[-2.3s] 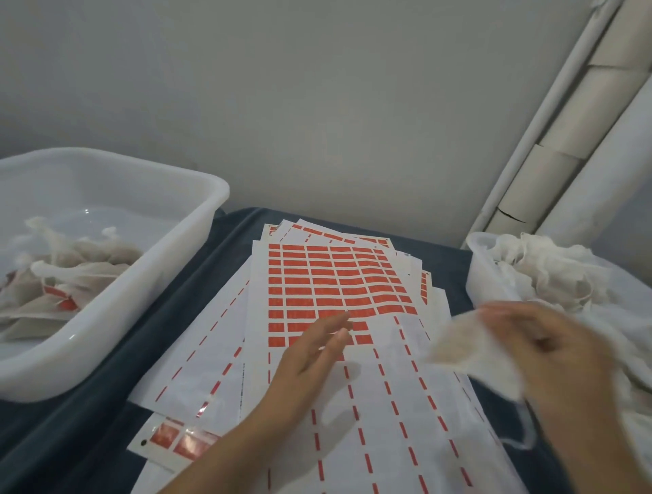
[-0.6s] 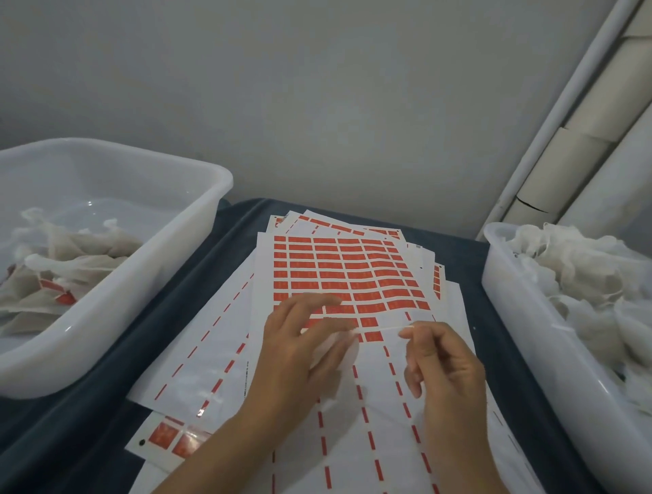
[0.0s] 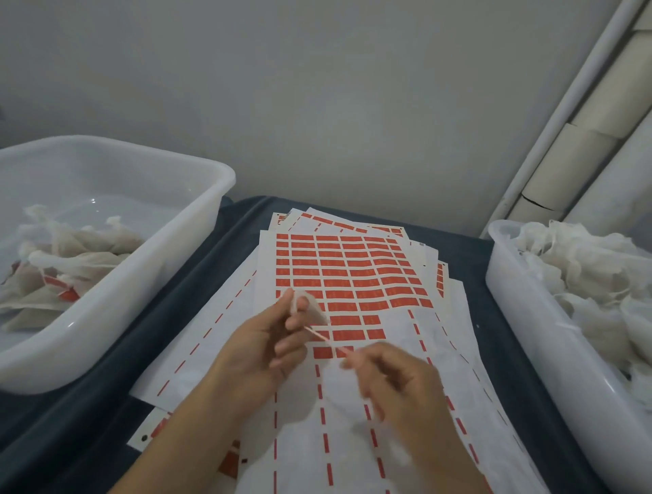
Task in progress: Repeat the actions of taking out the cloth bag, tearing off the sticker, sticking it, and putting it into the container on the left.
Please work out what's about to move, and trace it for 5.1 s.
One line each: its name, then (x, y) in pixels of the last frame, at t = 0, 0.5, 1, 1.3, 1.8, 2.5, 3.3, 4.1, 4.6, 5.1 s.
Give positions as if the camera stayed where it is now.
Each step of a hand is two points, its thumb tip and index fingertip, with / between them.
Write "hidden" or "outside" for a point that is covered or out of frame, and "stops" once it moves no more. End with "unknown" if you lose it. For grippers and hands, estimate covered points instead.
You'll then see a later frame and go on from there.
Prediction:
white cloth drawstring bag: (307, 310) (357, 380) (358, 391) (364, 388) (378, 400) (365, 368) (315, 350) (272, 388) (253, 405) (238, 426)
left hand: (294, 294)/(316, 300) (376, 393)/(374, 404) (375, 377)/(373, 398) (367, 363)/(367, 377) (357, 342)/(355, 343) (358, 343)/(362, 361) (303, 287)/(333, 294) (321, 325)/(320, 303) (300, 336)/(270, 305) (322, 367)/(309, 336)
right hand: (353, 360)/(342, 365) (363, 348)/(356, 345) (363, 354)/(353, 351) (360, 363)/(347, 342) (346, 360)/(338, 359) (367, 344)/(353, 336) (391, 329)/(403, 309) (316, 382)/(339, 324) (314, 384)/(343, 325) (315, 377)/(323, 334)

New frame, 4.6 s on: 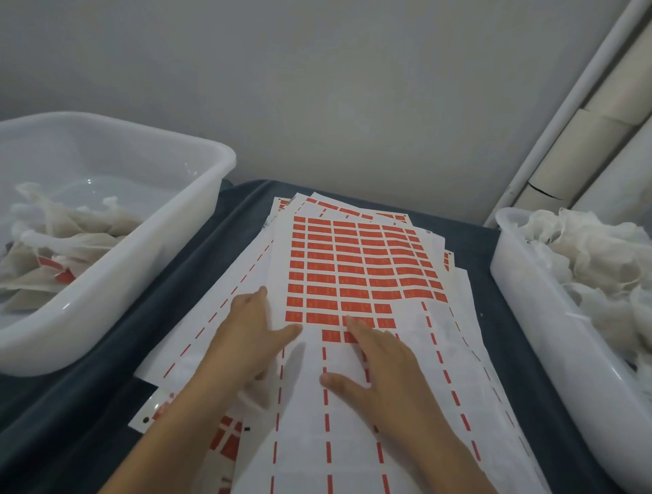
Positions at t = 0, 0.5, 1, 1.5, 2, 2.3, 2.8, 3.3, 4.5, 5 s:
white cloth drawstring bag: (255, 389) (240, 410) (246, 410) (247, 408) (247, 408) (246, 408) (238, 370) (296, 352) hidden hidden
red two-panel sticker: (341, 336) (341, 336) (355, 343) (354, 343) (357, 342) (360, 342) (400, 308) (369, 304) (400, 318) (361, 334)
left hand: (302, 321)/(272, 290) (326, 352)/(312, 321) (333, 341)/(321, 312) (330, 339)/(318, 313) (328, 342)/(320, 313) (328, 342)/(318, 311) (266, 263)/(246, 257) (307, 278)/(342, 284) (351, 317)/(351, 322) (355, 319)/(358, 323)
right hand: (317, 369)/(346, 311) (319, 362)/(326, 320) (339, 356)/(338, 334) (348, 350)/(335, 336) (349, 352)/(344, 331) (355, 348)/(352, 339) (412, 308)/(398, 304) (355, 338)/(357, 309) (396, 313)/(418, 280) (370, 332)/(352, 314)

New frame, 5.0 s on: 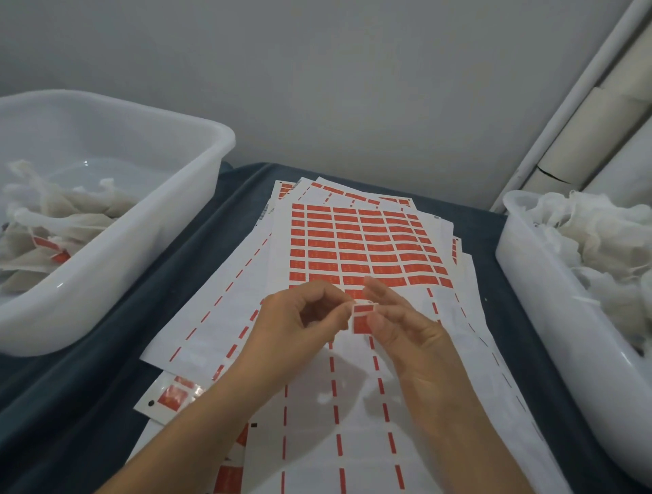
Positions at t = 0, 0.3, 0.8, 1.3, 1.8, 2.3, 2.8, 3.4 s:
white cloth drawstring bag: hidden hidden hidden (301, 361) (305, 366) (311, 363) (319, 325) hidden
red two-panel sticker: (363, 315) (368, 311) (364, 313) (349, 300) (360, 313) (364, 316) (369, 312) (374, 315)
left hand: (357, 302)/(360, 306) (362, 308)/(366, 315) (368, 309)/(368, 316) (356, 300)/(355, 314) (364, 314)/(361, 322) (368, 319)/(367, 329) (378, 322)/(373, 277) (376, 328)/(383, 310)
right hand: (373, 314)/(354, 297) (375, 314)/(365, 305) (375, 320)/(371, 305) (411, 287)/(415, 254) (381, 318)/(367, 311) (380, 319)/(368, 309) (385, 308)/(372, 306) (391, 311)/(394, 306)

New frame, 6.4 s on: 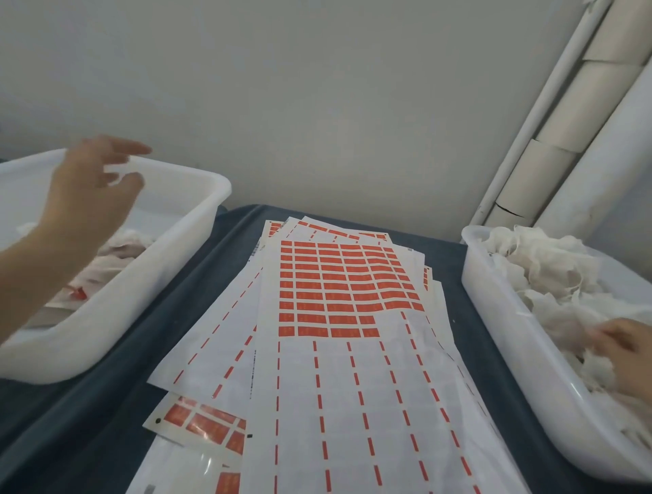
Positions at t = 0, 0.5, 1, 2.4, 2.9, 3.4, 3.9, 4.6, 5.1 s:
white cloth drawstring bag: hidden hidden hidden (344, 314) (356, 357) (371, 359) (370, 364) (371, 349) (364, 351)

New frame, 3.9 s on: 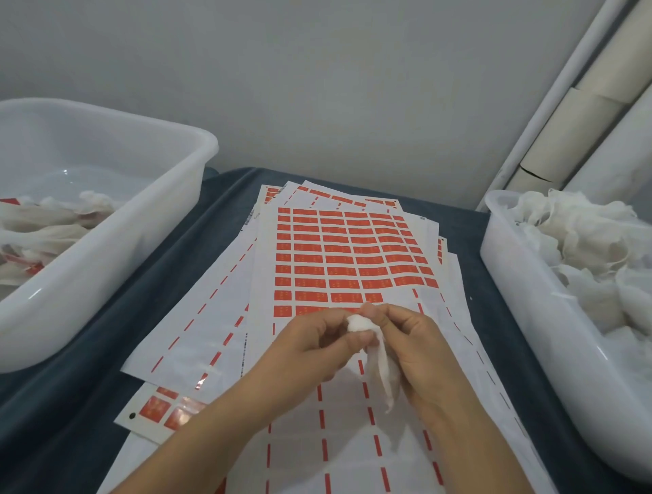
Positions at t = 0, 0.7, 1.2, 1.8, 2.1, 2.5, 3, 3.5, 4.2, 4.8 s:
white cloth drawstring bag: (378, 356) (380, 338) (372, 341) (377, 341) (365, 344) (379, 383) (391, 364) hidden hidden (380, 370)
sheet of red stickers: (354, 311) (354, 311) (354, 311) (354, 311) (354, 311) (354, 311) (354, 311) (373, 314) (375, 312) (378, 316)
red two-panel sticker: (293, 311) (293, 311) (293, 311) (293, 311) (293, 311) (293, 311) (293, 311) (293, 311) (346, 305) (370, 295)
left hand: (372, 332)/(383, 342) (350, 304)/(343, 302) (342, 289)/(334, 264) (323, 286)/(334, 302) (286, 262)/(295, 267) (313, 278)/(320, 296) (273, 279)/(243, 260) (338, 303)/(325, 307) (341, 319)/(346, 327) (317, 307)/(317, 306)
right hand: (369, 305)/(353, 305) (371, 311)/(354, 299) (366, 306)/(340, 305) (372, 304)/(354, 283) (350, 309)/(336, 287) (342, 318)/(321, 329) (394, 293)/(392, 270) (335, 316)/(344, 283) (351, 314)/(348, 298) (382, 290)/(375, 296)

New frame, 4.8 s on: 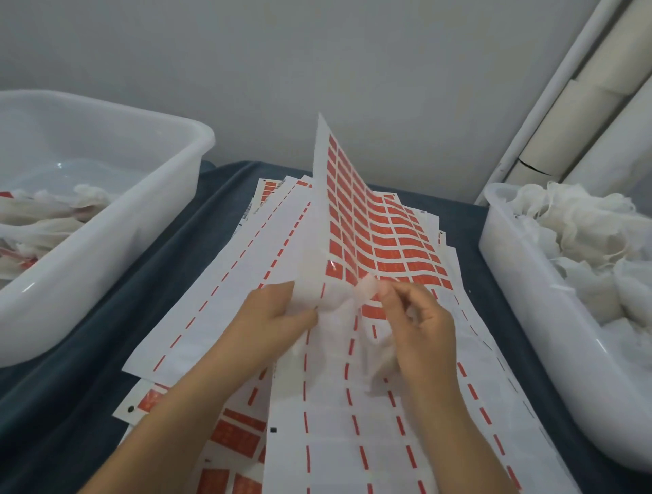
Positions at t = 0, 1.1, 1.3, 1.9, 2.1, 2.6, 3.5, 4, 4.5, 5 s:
white cloth drawstring bag: (379, 362) (335, 342) (324, 350) (296, 352) (294, 348) (296, 338) (307, 346) stops
sheet of red stickers: (377, 309) (355, 305) stops
red two-panel sticker: (369, 287) (380, 280) (384, 282) (407, 265) (386, 258) (370, 290) (360, 301) (355, 304) (344, 291) (349, 300)
left hand: (316, 299)/(316, 299) (358, 303)/(355, 306) (356, 298)/(362, 315) (325, 280)/(338, 289) (325, 276)/(332, 282) (337, 280)/(341, 289) (347, 296)/(355, 298) (353, 299)/(352, 309) (341, 287)/(346, 294) (347, 295)/(346, 306)
right hand: (381, 281)/(374, 289) (401, 280)/(392, 266) (405, 279)/(395, 263) (422, 268)/(405, 262) (407, 276)/(392, 255) (371, 298)/(356, 286) (364, 302)/(359, 288) (362, 304)/(357, 296) (389, 277)/(382, 259) (368, 295)/(358, 290)

